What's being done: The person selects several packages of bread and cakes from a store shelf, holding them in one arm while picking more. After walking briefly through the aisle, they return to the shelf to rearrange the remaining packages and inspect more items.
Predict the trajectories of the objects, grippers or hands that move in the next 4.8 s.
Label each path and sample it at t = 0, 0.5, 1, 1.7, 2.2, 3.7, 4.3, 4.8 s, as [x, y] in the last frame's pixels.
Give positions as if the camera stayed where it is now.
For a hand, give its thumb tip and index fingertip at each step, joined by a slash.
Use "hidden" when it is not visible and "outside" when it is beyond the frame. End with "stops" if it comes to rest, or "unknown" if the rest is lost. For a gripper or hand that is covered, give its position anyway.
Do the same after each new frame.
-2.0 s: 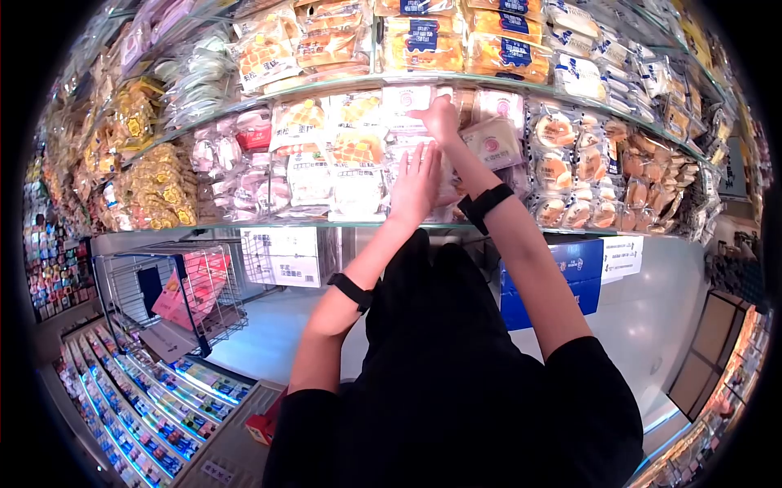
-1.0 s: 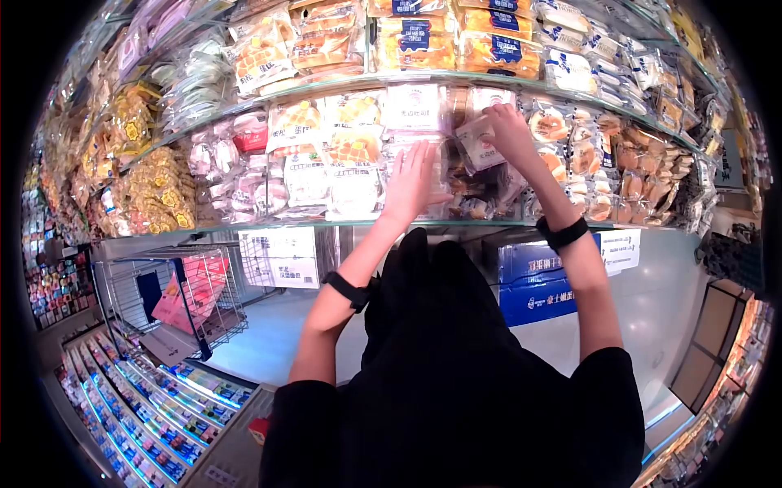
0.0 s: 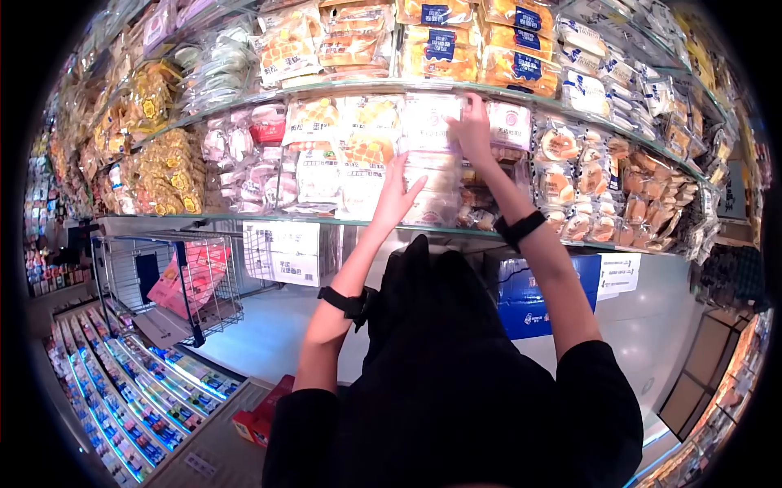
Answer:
purple toast packet: [508, 123] [511, 120] [512, 122] [491, 160] [454, 163] [435, 124] stops
purple toast packet: hidden hidden hidden hidden hidden [527, 182] [513, 173] [438, 184]
left hand: [426, 177]/[407, 149] [422, 161]/[408, 135] [411, 182]/[405, 162] [466, 148]/[477, 150] [444, 192]/[439, 169] [413, 172]/[397, 152] [397, 182]/[396, 166] [430, 206]/[426, 184]
right hand: [441, 118]/[457, 98] [487, 122]/[502, 110] [506, 132]/[498, 105] [507, 165]/[510, 143] [475, 175]/[478, 161] [526, 188]/[539, 193] [553, 174]/[551, 177] [466, 182]/[471, 156]

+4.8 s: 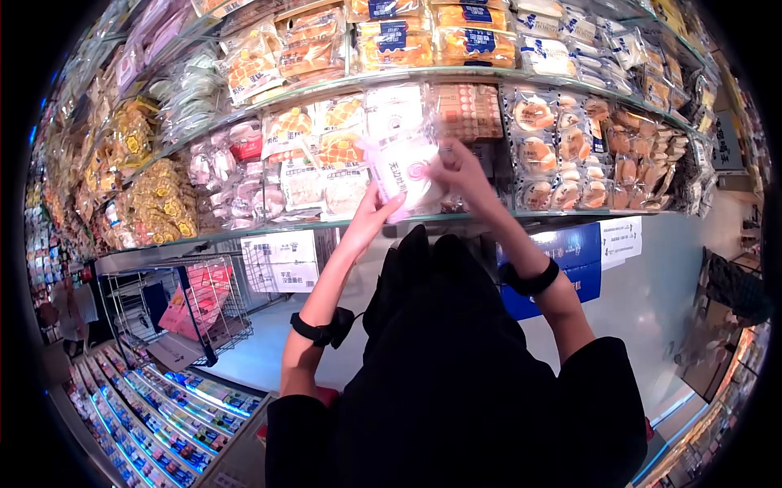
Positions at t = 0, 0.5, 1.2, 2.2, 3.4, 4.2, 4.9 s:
purple toast packet: [407, 171] [403, 164] [395, 155] [395, 155] [395, 155] [395, 155] [402, 158]
clear packet of round cakes: hidden hidden hidden [482, 193] [475, 187] [486, 170] hidden
left hand: [401, 193]/[396, 173] [408, 200]/[374, 153] [380, 167]/[347, 147] outside [444, 225]/[427, 183] [372, 216]/[356, 199] [387, 176]/[364, 154]
right hand: [431, 163]/[435, 138] [392, 141]/[389, 122] [462, 158]/[466, 149] [481, 185]/[484, 185] [504, 165]/[498, 155] [486, 193]/[485, 190] [425, 167]/[437, 160]

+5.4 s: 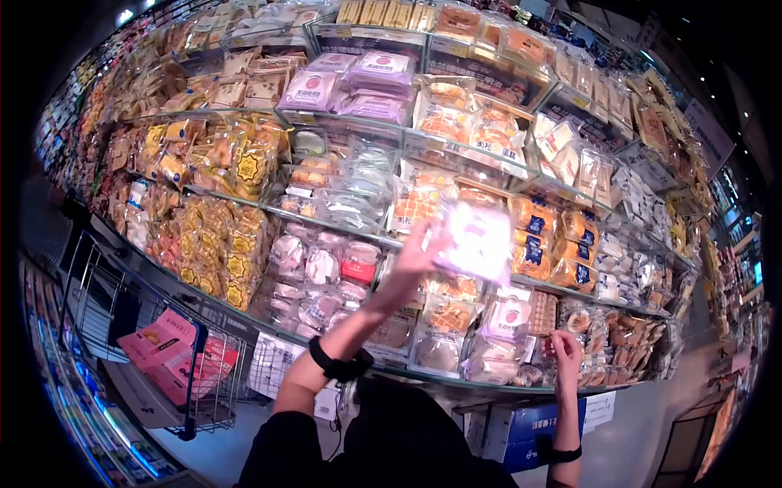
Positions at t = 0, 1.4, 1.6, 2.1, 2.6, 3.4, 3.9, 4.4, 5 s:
purple toast packet: [473, 242] [371, 97] stops
purple toast packet: [381, 68] [381, 68] [381, 68] [381, 68] [381, 68] [433, 54] [387, 67] stops
left hand: [450, 232]/[444, 222] [365, 109]/[358, 76] [364, 108]/[362, 82] [374, 121]/[369, 90] [370, 124]/[363, 94] [379, 112]/[372, 84] [367, 119]/[361, 91] [377, 119]/[370, 86] [338, 96]/[329, 72]
right hand: [555, 334]/[551, 332] [376, 110]/[382, 90] [378, 112]/[378, 95] [380, 128]/[386, 109] [411, 74]/[417, 90] [464, 53]/[456, 57] [413, 59]/[409, 65] [390, 68]/[409, 68] [473, 56]/[477, 55]

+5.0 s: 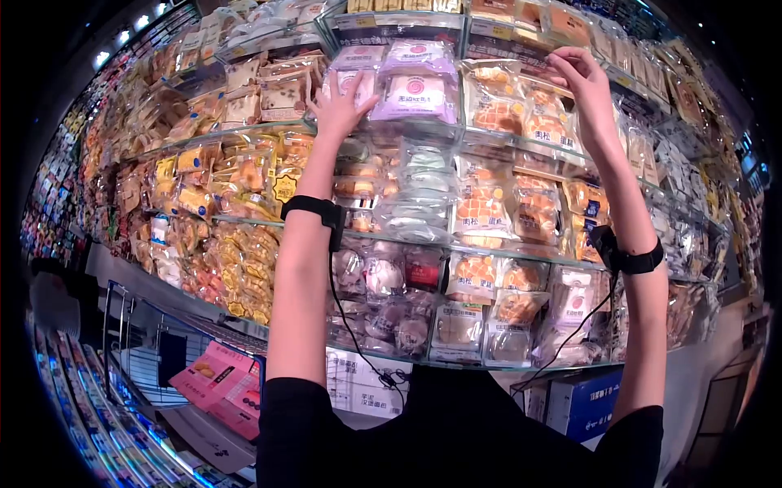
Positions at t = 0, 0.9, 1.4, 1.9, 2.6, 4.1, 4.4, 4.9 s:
clear packet of round cakes: hidden hidden hidden hidden [591, 331] [596, 331] [594, 330] [618, 332]
left hand: [379, 96]/[362, 69] [568, 321]/[556, 306] [574, 320]/[562, 302] [595, 363]/[601, 349] [587, 382]/[589, 373] [581, 370]/[586, 354] [581, 368]/[587, 353] [606, 355]/[602, 342]
right hand: [554, 54]/[553, 51] [594, 315]/[596, 314] [598, 314]/[598, 311] [604, 335]/[604, 333] [580, 359]/[584, 348] [601, 343]/[602, 339] [600, 338]/[600, 337] [632, 335]/[635, 326]

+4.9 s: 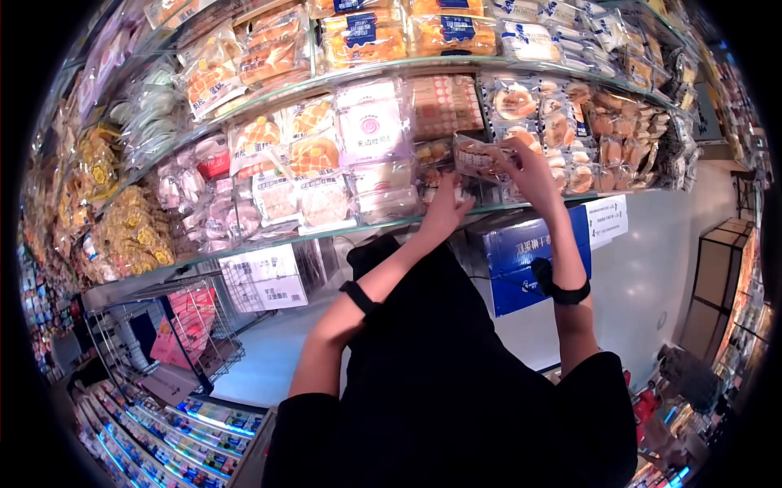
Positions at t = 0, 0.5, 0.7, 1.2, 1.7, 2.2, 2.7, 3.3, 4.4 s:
clear packet of round cakes: [483, 159] [426, 164] [358, 150] [282, 200] [237, 214] [194, 232] [213, 224] [197, 273] [298, 231]
clear packet of round cakes: hidden hidden hidden [444, 168] [444, 164] [456, 175] [380, 189] [287, 180] [344, 239]
left hand: [471, 197]/[460, 177] [388, 167]/[391, 147] [317, 171]/[337, 152] [284, 239]/[290, 194] [215, 246]/[225, 204] [144, 262]/[183, 234] [167, 244]/[206, 219] [146, 317]/[189, 223] [270, 234]/[285, 205]
right hand: [503, 162]/[507, 147] [482, 139]/[474, 141] [441, 165]/[454, 150] [435, 171]/[437, 161] [443, 162]/[464, 147] [456, 169]/[474, 150] [376, 186]/[385, 155] [256, 215]/[282, 147] [357, 252]/[364, 221]

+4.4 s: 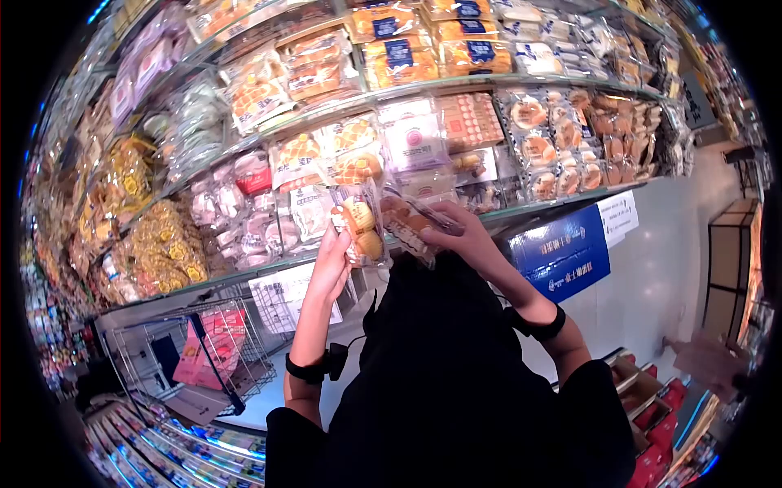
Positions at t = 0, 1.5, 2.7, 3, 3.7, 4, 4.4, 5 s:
clear packet of round cakes: [360, 226] [438, 212] [364, 210] [390, 227] [365, 280] [339, 298] [297, 373] [302, 377]
clear packet of round cakes: [413, 223] [474, 119] stops
clear packet of round cakes: [481, 196] [465, 203] [391, 161] [416, 159] [417, 182] [365, 205] [317, 238] [321, 285]
left hand: [343, 222]/[348, 202] [441, 195]/[433, 191] [346, 211]/[357, 170] [392, 227]/[368, 179] [358, 308]/[339, 214] [343, 319]/[311, 215] [314, 363]/[276, 334] [338, 403]/[274, 338]
right hand: [427, 232]/[426, 210] [475, 209]/[471, 192] [429, 197]/[426, 150] [420, 175]/[413, 146] [446, 163]/[428, 132] [402, 218]/[362, 158] [401, 235]/[348, 124] [384, 261]/[338, 168]

